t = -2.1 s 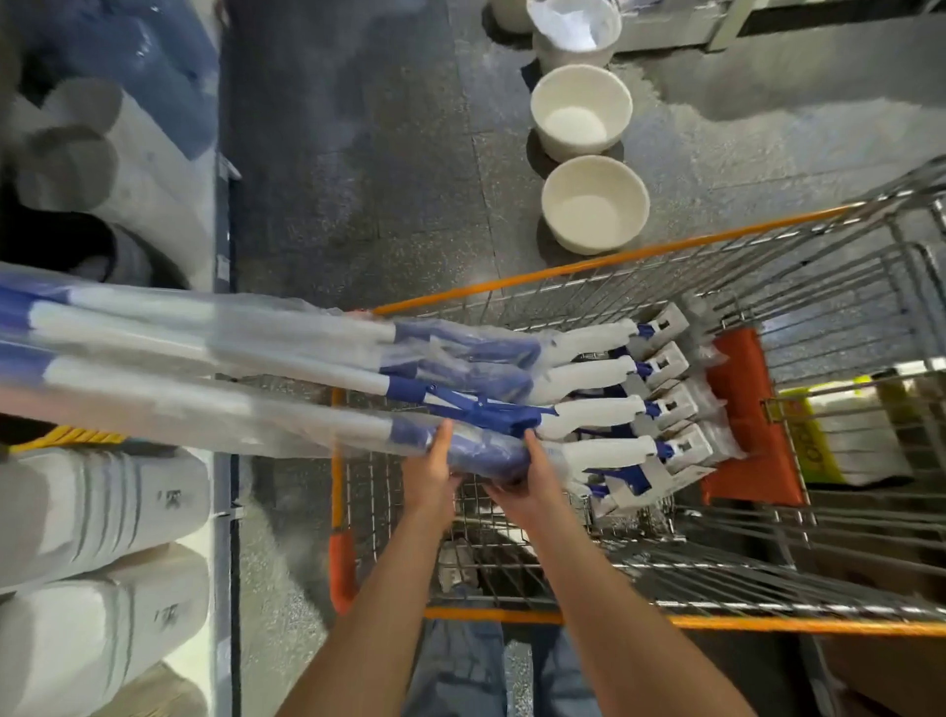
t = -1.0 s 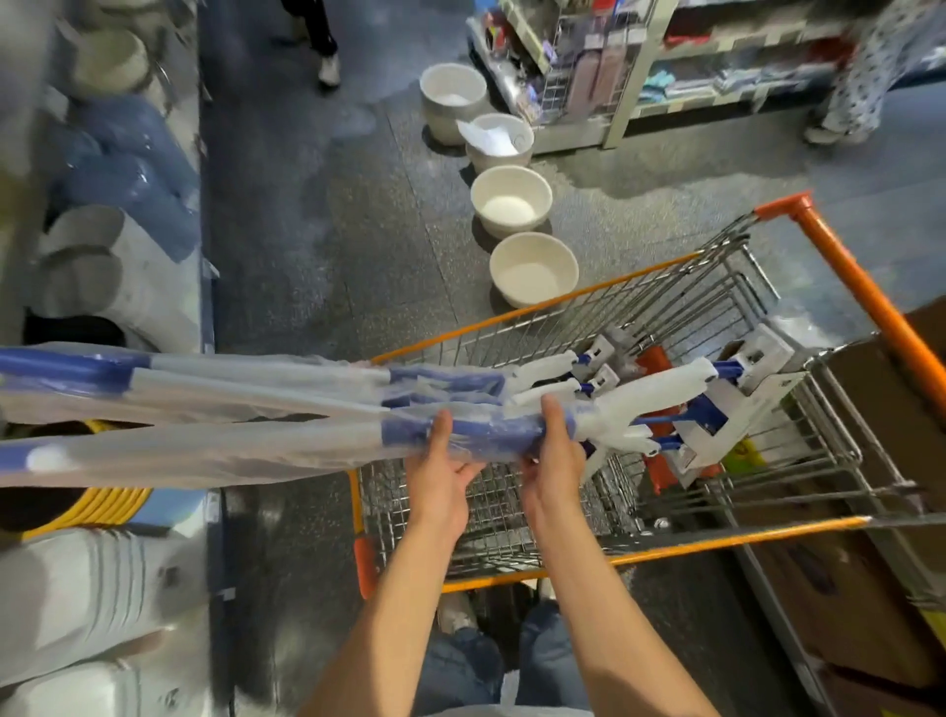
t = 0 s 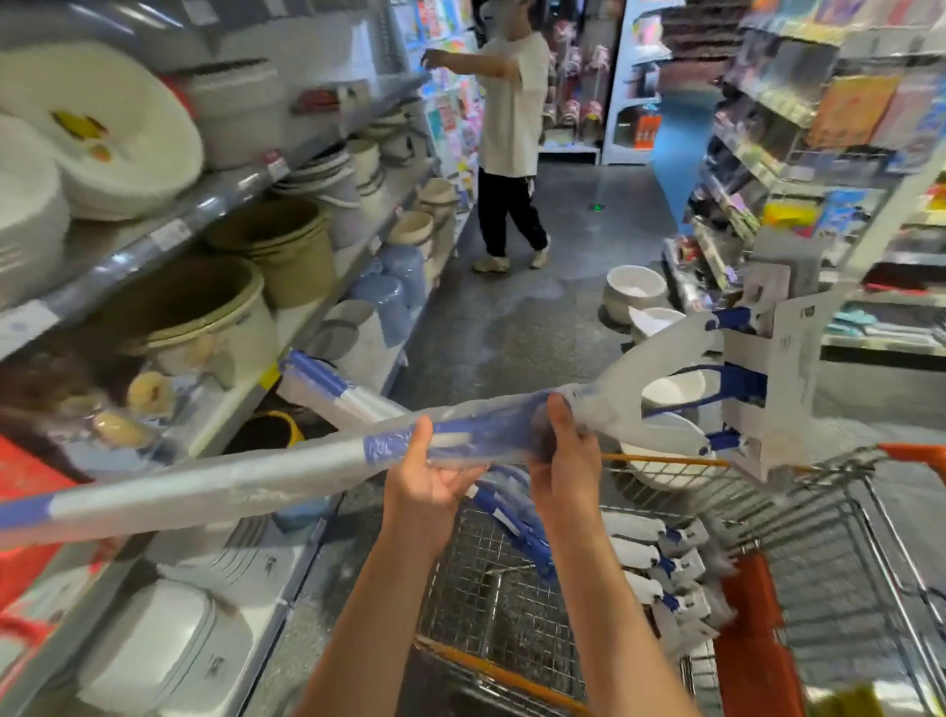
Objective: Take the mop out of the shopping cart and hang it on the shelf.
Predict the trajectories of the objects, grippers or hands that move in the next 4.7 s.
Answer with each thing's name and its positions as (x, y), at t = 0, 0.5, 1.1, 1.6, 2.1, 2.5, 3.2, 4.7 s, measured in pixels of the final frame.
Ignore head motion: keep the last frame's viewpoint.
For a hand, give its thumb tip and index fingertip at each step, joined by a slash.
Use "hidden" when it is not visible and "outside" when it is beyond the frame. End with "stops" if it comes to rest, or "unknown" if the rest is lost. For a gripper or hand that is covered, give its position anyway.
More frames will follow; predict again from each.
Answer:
plastic-wrapped blue and white sponge mop: (473, 435) (368, 469) (29, 608) outside outside outside outside outside
left hand: (434, 412)/(459, 428) (275, 462)/(314, 492) outside outside outside unknown
right hand: (545, 403)/(549, 395) (383, 402)/(419, 376) outside/(22, 476) outside outside outside outside outside

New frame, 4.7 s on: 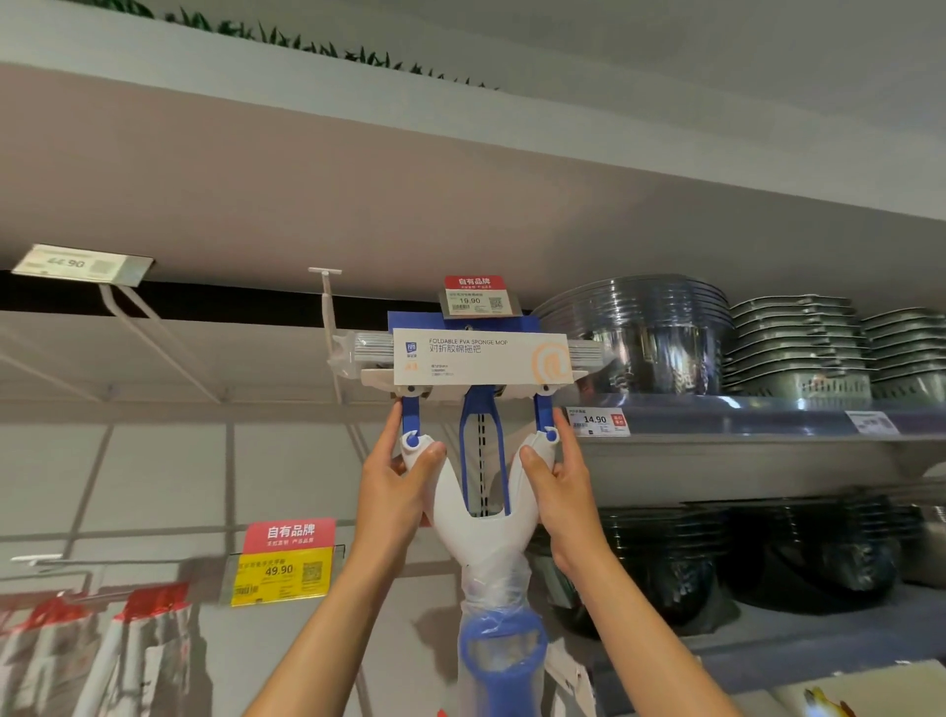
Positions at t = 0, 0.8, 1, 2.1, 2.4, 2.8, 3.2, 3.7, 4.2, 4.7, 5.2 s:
plastic-wrapped blue and white sponge mop: (503, 653) (475, 642) (472, 638) (462, 605) (461, 603) (454, 614) (453, 614) (447, 613) (433, 610) stops
left hand: (442, 445)/(404, 393) (425, 455)/(389, 425) (435, 481)/(409, 454) (421, 489)/(410, 480) (423, 493)/(415, 482) (418, 509)/(417, 506) (414, 516)/(419, 513) (406, 524)/(430, 533) (396, 530)/(416, 535) (398, 531)/(417, 530) (429, 538)/(448, 539)
right hand: (523, 447)/(552, 403) (502, 457)/(523, 421) (500, 459)/(523, 424) (463, 502)/(481, 483) (463, 506)/(480, 487) (458, 519)/(478, 497) (455, 523)/(469, 506) (458, 530)/(447, 536) (452, 526)/(434, 537) (454, 532)/(442, 537) (480, 530)/(468, 521)

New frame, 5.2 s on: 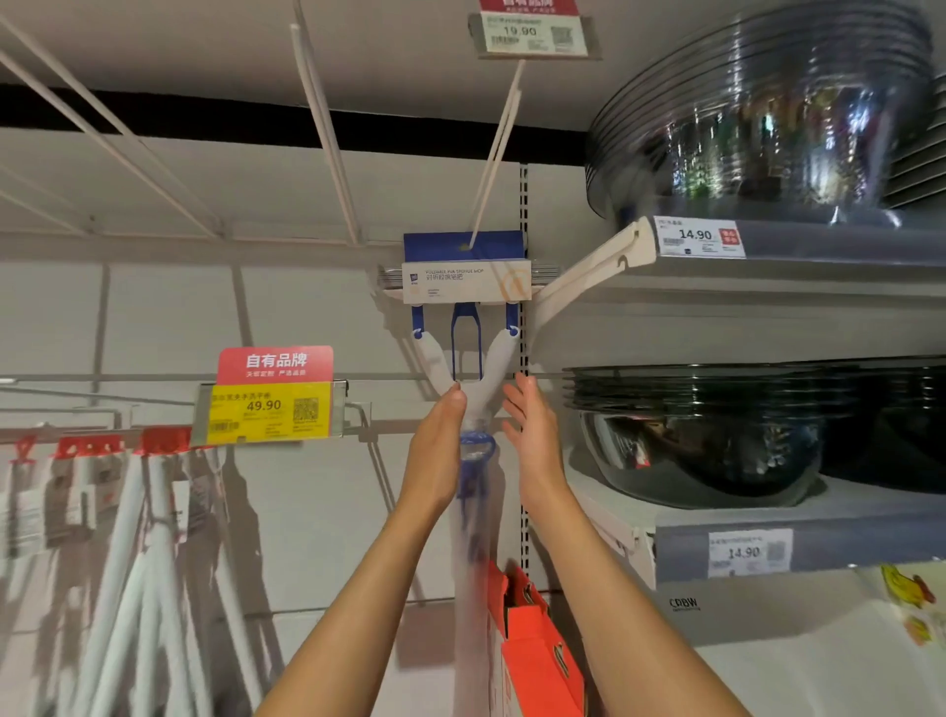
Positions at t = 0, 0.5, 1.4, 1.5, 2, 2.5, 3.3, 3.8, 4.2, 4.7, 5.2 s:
left hand: (462, 387)/(484, 390) (513, 565)/(458, 455) unknown
right hand: (523, 382)/(509, 372) (591, 498)/(589, 422) unknown

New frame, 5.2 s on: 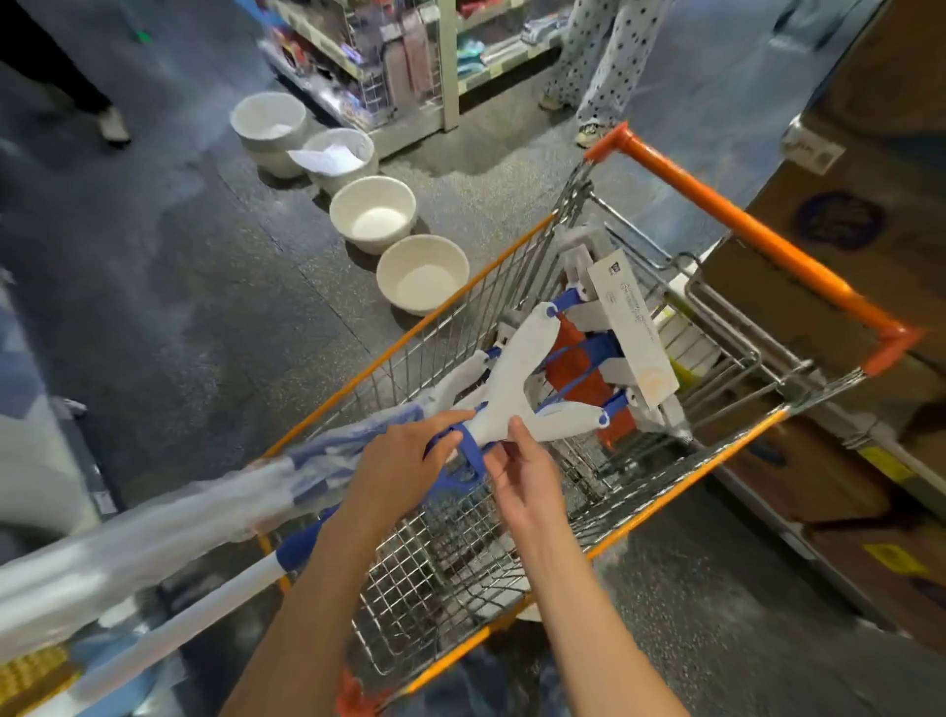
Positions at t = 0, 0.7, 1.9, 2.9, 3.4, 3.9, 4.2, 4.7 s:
blue and white sponge mop with bare handle: (429, 473) (413, 432) hidden hidden hidden hidden hidden hidden
left hand: (454, 430)/(466, 410) (439, 373)/(445, 326) unknown
right hand: (507, 421)/(502, 414) (507, 332)/(585, 285) unknown

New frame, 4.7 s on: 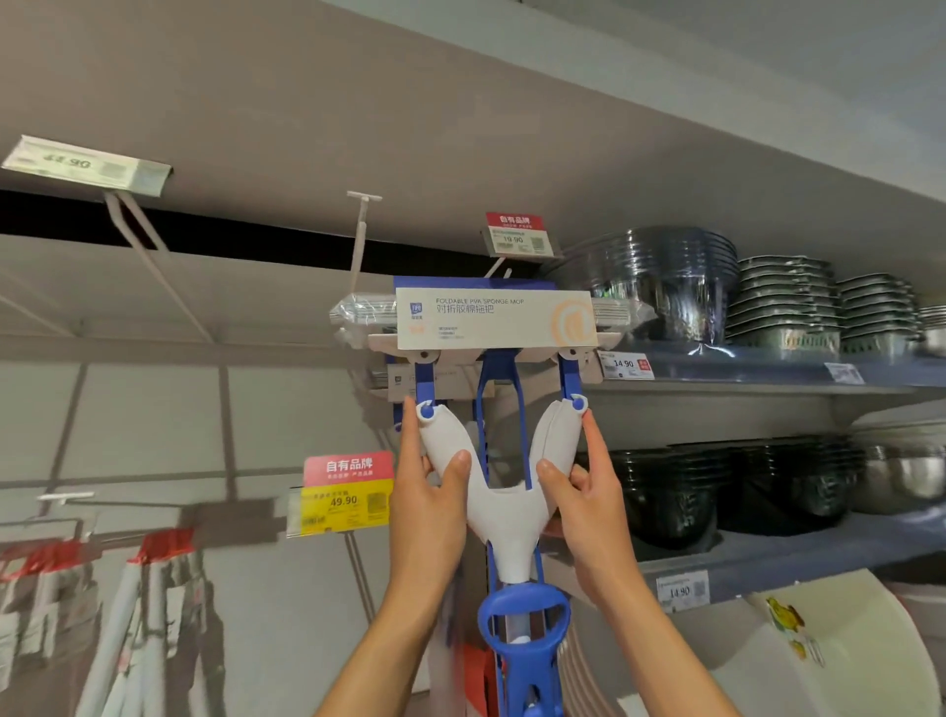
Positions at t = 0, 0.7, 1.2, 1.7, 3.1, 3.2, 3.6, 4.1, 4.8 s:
blue and white sponge mop with bare handle: (523, 628) (569, 609) (558, 583) (550, 578) (496, 542) (490, 540) (472, 539) (458, 543) (460, 546)
left hand: (462, 449)/(413, 394) (501, 452)/(461, 393) (494, 426)/(454, 365) (490, 420)/(450, 365) (444, 416)/(411, 386) (440, 419)/(409, 390) (428, 431)/(400, 409) (423, 441)/(397, 414) (453, 494)/(447, 474)
right hand: (540, 464)/(583, 405) (567, 462)/(610, 398) (557, 437)/(599, 377) (554, 434)/(599, 380) (499, 427)/(525, 388) (493, 429)/(521, 392) (475, 436)/(506, 402) (467, 447)/(497, 413) (500, 481)/(508, 458)

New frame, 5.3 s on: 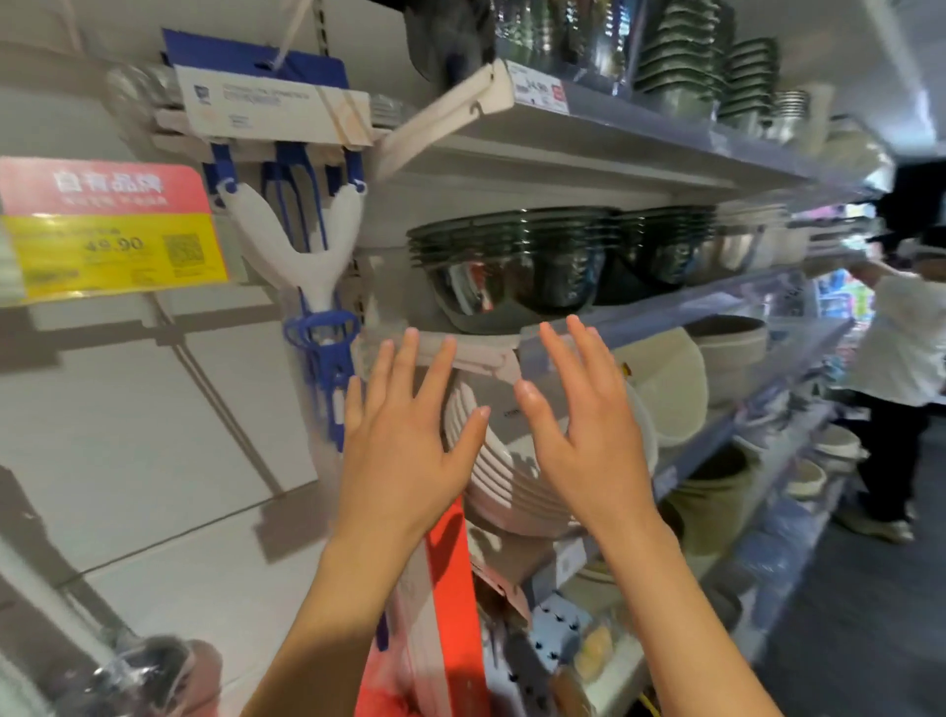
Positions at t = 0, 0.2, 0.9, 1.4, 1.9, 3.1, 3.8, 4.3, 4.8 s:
left hand: (485, 406)/(448, 334) (581, 478)/(542, 387) unknown
right hand: (522, 380)/(540, 317) (624, 451)/(641, 376) unknown

